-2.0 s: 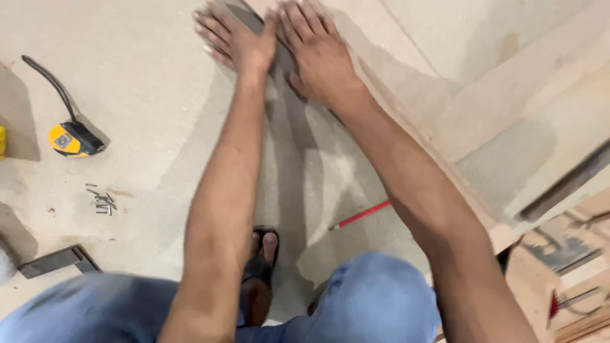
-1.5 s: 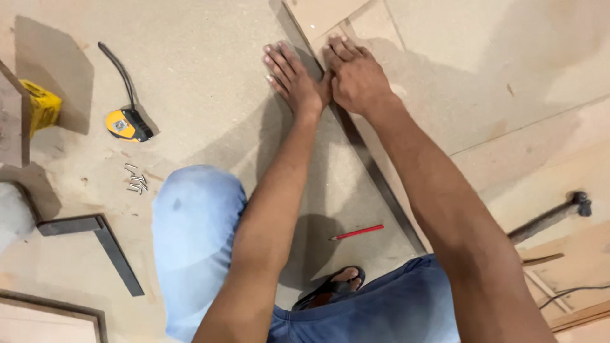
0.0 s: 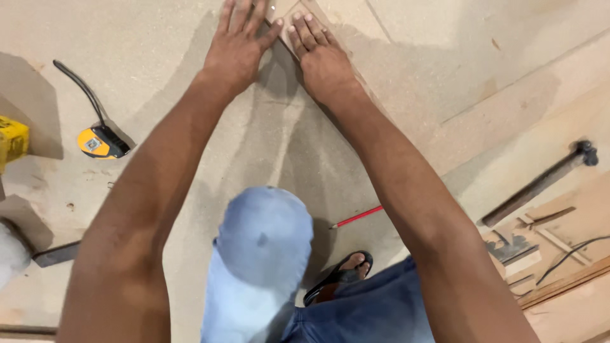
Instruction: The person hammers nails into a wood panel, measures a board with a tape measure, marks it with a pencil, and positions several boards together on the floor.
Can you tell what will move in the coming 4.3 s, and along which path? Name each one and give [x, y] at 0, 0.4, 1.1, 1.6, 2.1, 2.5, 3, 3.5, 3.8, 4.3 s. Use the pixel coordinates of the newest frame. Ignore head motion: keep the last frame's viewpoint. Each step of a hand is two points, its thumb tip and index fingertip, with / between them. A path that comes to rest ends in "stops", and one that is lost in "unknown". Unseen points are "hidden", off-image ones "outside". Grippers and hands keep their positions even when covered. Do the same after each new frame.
red pencil: [357, 217] [357, 217] [357, 217] [372, 218] [457, 218] [476, 161] [464, 101] [509, 111] [538, 118] hidden
long narrow wooden board: [376, 107] [399, 98] [544, 312] [544, 312] [544, 312] [544, 312] [566, 197] [556, 190] [541, 182] [504, 163]
large wooden panel: [477, 62] [477, 62] [477, 62] [477, 62] [477, 62] [477, 62] [477, 62] [472, 107] [472, 91] [478, 105]
left hand: [251, 55]/[278, 23] [243, 28]/outside [320, 142]/[362, 117] [314, 205]/[337, 182] [347, 143]/[368, 116] [383, 159]/[409, 135] [401, 171]/[434, 142] [405, 174]/[435, 141] [405, 177]/[436, 145] [409, 159]/[435, 146]
right hand: [304, 61]/[292, 26] [356, 117]/[350, 107] [401, 244]/[405, 235] [387, 243]/[390, 229] [455, 232]/[477, 225] [478, 178]/[496, 165] [479, 120]/[478, 110] [517, 102]/[545, 117] [512, 86]/[546, 119] [505, 103]/[543, 114]

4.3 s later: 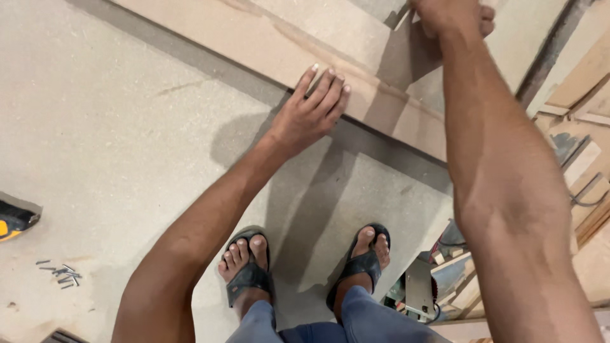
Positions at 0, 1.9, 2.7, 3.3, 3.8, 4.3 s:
red pencil: hidden hidden [525, 109] [480, 116] stops
long narrow wooden board: [319, 65] [522, 178] [522, 186] [496, 173] [460, 139] [518, 187]
large wooden panel: [343, 21] [372, 19] [249, 47] [248, 43] [253, 45] [252, 39]
left hand: [331, 113]/[345, 87] [359, 77]/[371, 68] [353, 92]/[374, 73] [357, 97]/[388, 67] unknown
right hand: [411, 8]/[463, 0] [513, 94]/[508, 90] [445, 144]/[465, 89] [459, 141]/[469, 99] [463, 139]/[471, 107] [472, 142]/[489, 107]

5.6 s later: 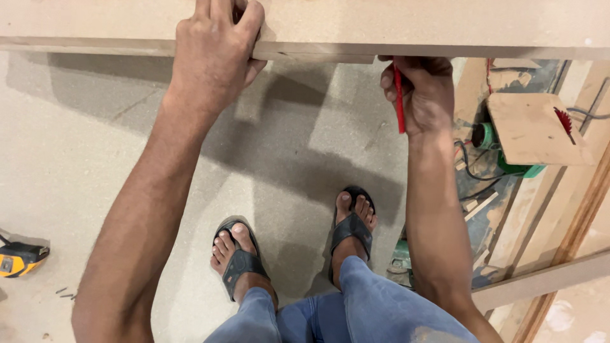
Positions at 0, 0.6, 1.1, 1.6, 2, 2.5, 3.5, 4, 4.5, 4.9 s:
red pencil: [399, 95] [395, 122] [403, 101] [392, 124] [387, 126] [391, 111] [450, 106] [400, 101] [459, 149] [505, 174]
long narrow wooden board: [319, 21] [320, 27] [322, 33] [320, 36] [321, 40] [312, 44] [265, 77] [239, 72] [271, 143] [319, 136]
large wooden panel: [157, 48] [160, 49] [166, 54] [164, 54] [167, 59] [165, 61] [212, 7] [210, 31] stops
left hand: [257, 52]/[248, 18] [259, 52]/[251, 16] [262, 63]/[257, 24] [263, 65]/[255, 27] [261, 60]/[258, 36] [262, 64]/[255, 40] [251, 100]/[256, 53] [224, 103]/[219, 38] [268, 126]/[246, 122] [304, 121]/[280, 124]
right hand: [401, 55]/[398, 53] [391, 100]/[387, 83] [400, 65]/[396, 61] [388, 105]/[385, 89] [387, 106]/[385, 90] [392, 77]/[388, 75] [443, 115]/[445, 111] [364, 128]/[379, 77] [431, 148]/[439, 135] [498, 183]/[499, 161]

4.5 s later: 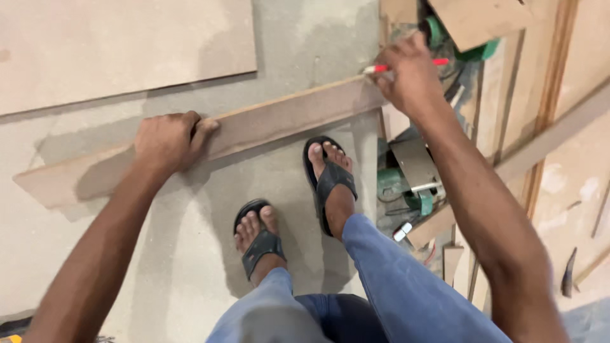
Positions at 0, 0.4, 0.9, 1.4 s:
red pencil: [405, 66] [457, 71] [410, 89] [299, 96]
long narrow wooden board: [224, 135] [269, 110] [256, 128] [261, 132]
left hand: [214, 120]/[195, 125] [246, 101]/[227, 113] [260, 152]/[232, 135] [252, 160]/[220, 119]
right hand: [379, 76]/[381, 60] [454, 84]/[447, 61] [403, 87]/[406, 61] [283, 119]/[280, 117]

